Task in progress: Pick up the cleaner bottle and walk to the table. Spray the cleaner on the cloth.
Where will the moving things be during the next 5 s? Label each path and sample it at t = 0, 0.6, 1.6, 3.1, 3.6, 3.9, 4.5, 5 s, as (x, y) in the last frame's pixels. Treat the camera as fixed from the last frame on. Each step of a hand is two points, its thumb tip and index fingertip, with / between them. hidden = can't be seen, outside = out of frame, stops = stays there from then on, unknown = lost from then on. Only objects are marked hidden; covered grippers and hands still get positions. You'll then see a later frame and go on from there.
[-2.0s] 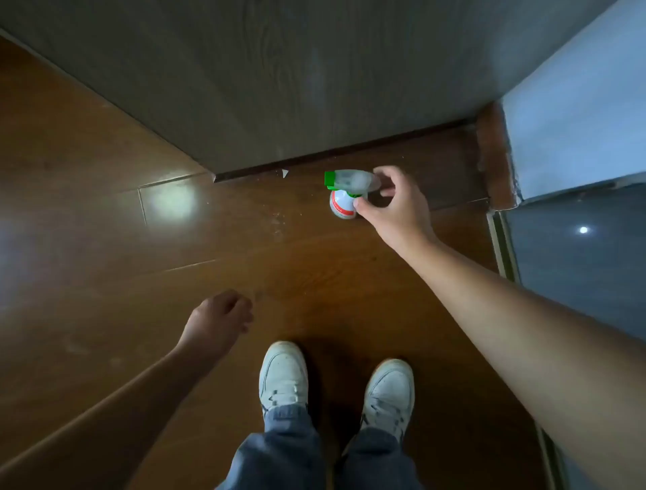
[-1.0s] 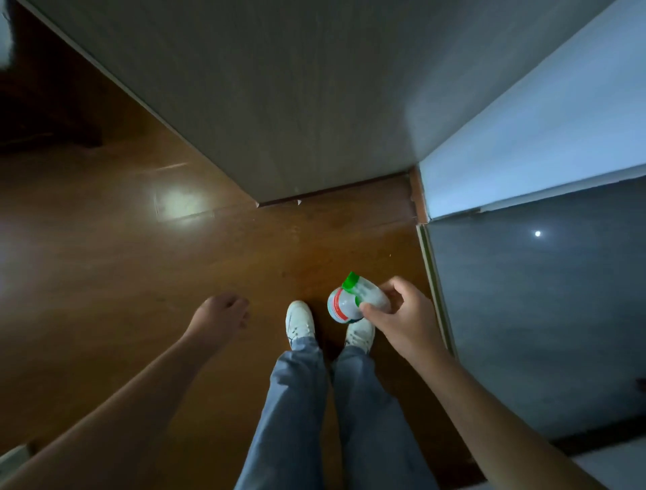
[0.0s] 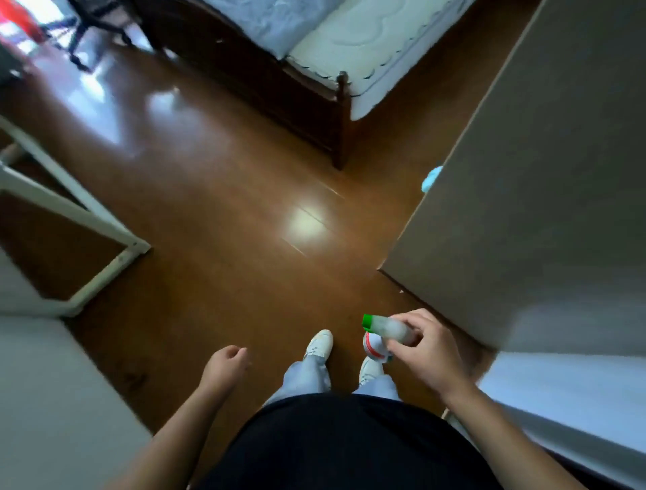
white spray bottle with green nozzle: (381, 339) (226, 367) (103, 156) outside outside outside outside outside
left hand: (245, 349)/(251, 359) outside (53, 311)/(65, 312) (27, 145)/(38, 144) outside outside outside outside
right hand: (384, 344)/(386, 330) (229, 358)/(226, 343) (108, 155)/(101, 142) outside outside outside outside outside

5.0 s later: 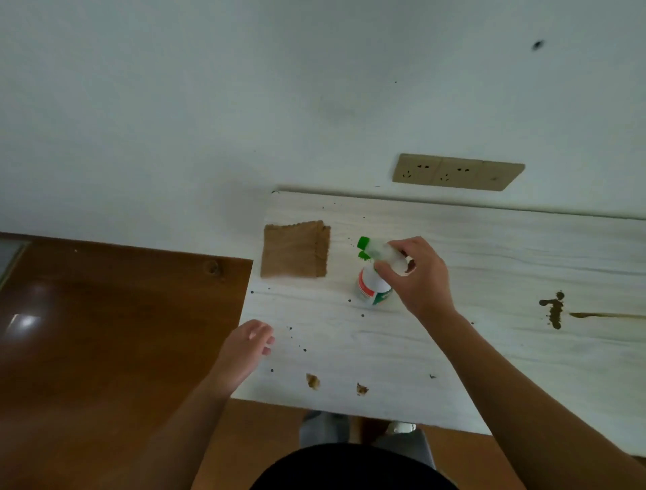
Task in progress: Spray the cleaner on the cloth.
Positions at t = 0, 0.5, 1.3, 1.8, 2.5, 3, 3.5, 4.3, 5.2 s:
white spray bottle with green nozzle: (376, 276) (364, 271) (358, 296) (360, 295) (355, 294) (368, 293) (349, 287) (357, 311) (312, 198)
left hand: (269, 328)/(274, 334) (256, 322)/(260, 329) (236, 334)/(243, 345) (221, 335)/(228, 337) (219, 334)/(225, 342) (233, 303)/(240, 309) (219, 317)/(223, 323) (221, 324)/(226, 330) (248, 316)/(244, 313)
right hand: (377, 264)/(384, 249) (348, 236)/(352, 232) (314, 252)/(322, 255) (309, 249)/(324, 260) (299, 251)/(315, 262) (316, 246)/(331, 257) (298, 238)/(315, 253) (303, 264)/(321, 278) (288, 169)/(301, 170)

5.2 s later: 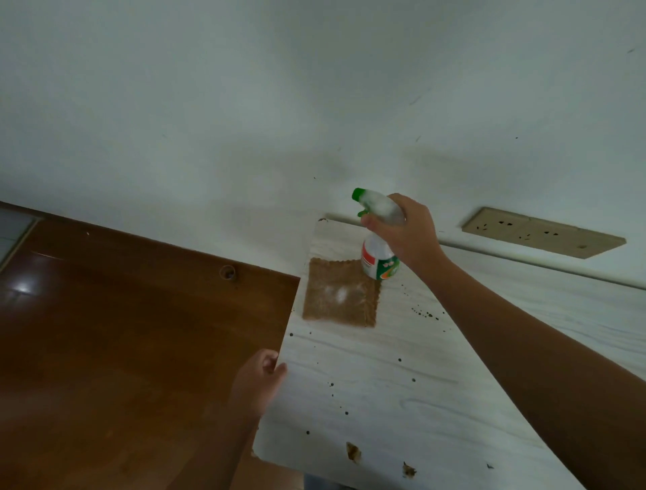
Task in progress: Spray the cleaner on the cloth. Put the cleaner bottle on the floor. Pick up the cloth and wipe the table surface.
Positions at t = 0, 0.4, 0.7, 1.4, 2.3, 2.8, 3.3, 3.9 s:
white spray bottle with green nozzle: (378, 243) (347, 219) (340, 225) (252, 350) (217, 327) (245, 320) (250, 326) (250, 326)
left hand: (285, 364)/(281, 358) (287, 369)/(278, 357) (285, 372)/(277, 362) (159, 439)/(167, 440) (109, 376)/(108, 380) (164, 359)/(164, 369) (149, 359)/(148, 370) (106, 368)/(108, 376)
right hand: (363, 214)/(375, 215) (344, 211)/(356, 194) (340, 217)/(349, 203) (224, 347)/(234, 325) (202, 318)/(210, 312) (239, 321)/(241, 313) (241, 334)/(243, 337) (187, 386)/(180, 390)

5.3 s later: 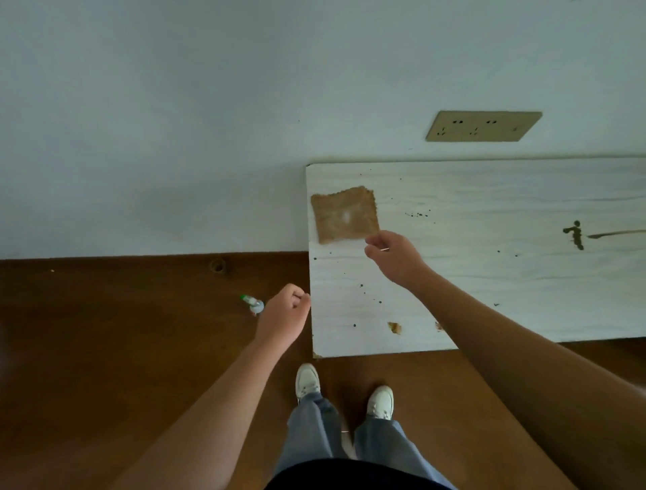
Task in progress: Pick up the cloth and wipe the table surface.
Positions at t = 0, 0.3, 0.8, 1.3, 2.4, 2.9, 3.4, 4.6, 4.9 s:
brown cloth: (345, 215) (345, 215) (345, 215) (342, 216) (377, 163) (335, 212) (330, 190) (370, 189) (381, 189)
left hand: (308, 291)/(303, 292) (321, 291)/(311, 290) (319, 287)/(305, 288) (318, 288)/(306, 293) (345, 300)/(335, 282) stops
right hand: (367, 247)/(366, 242) (377, 249)/(382, 245) (374, 219)/(385, 215) (356, 211)/(363, 214) (375, 163)/(381, 158) (346, 220)/(337, 211) (320, 195)/(311, 183) (364, 194)/(356, 179) (369, 196)/(367, 179)

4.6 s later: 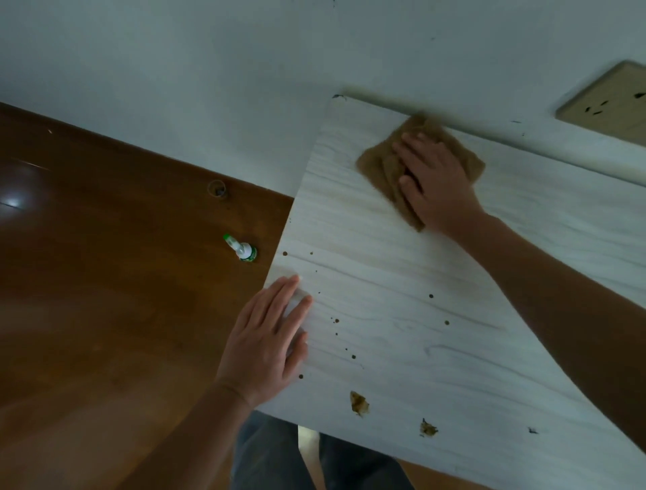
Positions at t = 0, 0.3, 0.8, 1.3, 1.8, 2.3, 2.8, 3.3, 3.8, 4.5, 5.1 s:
brown cloth: (418, 169) (436, 176) (459, 167) (398, 205) (329, 205) (346, 187) (358, 203) (342, 251) (308, 336) (300, 384) (317, 362)
left hand: (303, 329)/(304, 294) (303, 329)/(304, 294) (303, 330)/(304, 294) (303, 329)/(304, 294) (302, 329)/(304, 295) (302, 328)/(304, 294) (302, 328)/(304, 295) (302, 330)/(304, 298) (253, 420)/(262, 390) (210, 390)/(215, 362) (247, 353)/(253, 329)
right hand: (405, 176)/(402, 145) (411, 181)/(421, 150) (432, 164)/(450, 137) (386, 221)/(374, 187) (306, 228)/(297, 196) (324, 194)/(328, 160) (347, 216)/(336, 184) (334, 265)/(321, 234) (295, 361)/(282, 321) (290, 416)/(272, 377) (301, 379)/(299, 338)

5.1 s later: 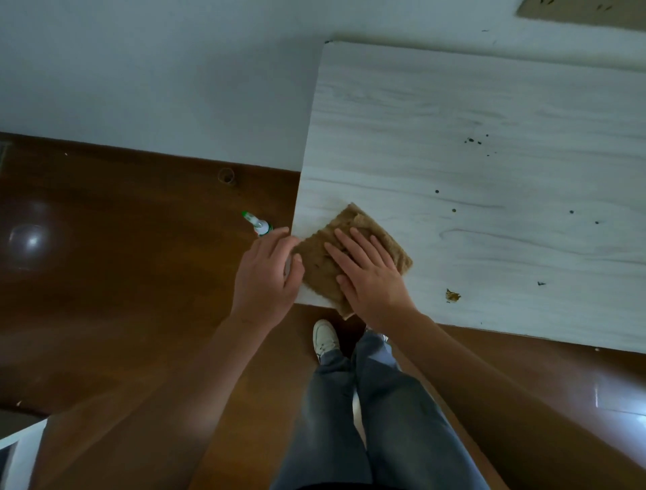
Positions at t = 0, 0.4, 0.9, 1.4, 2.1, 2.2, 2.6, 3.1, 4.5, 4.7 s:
brown cloth: (350, 260) (437, 202) (447, 154) (473, 90) (490, 91) (471, 89) (486, 130) (467, 143) (454, 176) (486, 131)
left hand: (294, 256)/(294, 240) (345, 230)/(340, 207) (371, 192)/(364, 168) stops
right hand: (340, 274)/(332, 244) (424, 208)/(427, 178) (431, 164)/(432, 134) (461, 99)/(456, 73) (472, 94)/(482, 68) (452, 94)/(461, 68) (474, 144)/(466, 116) (457, 161)/(445, 134) (452, 197)/(442, 163) (480, 146)/(481, 115)

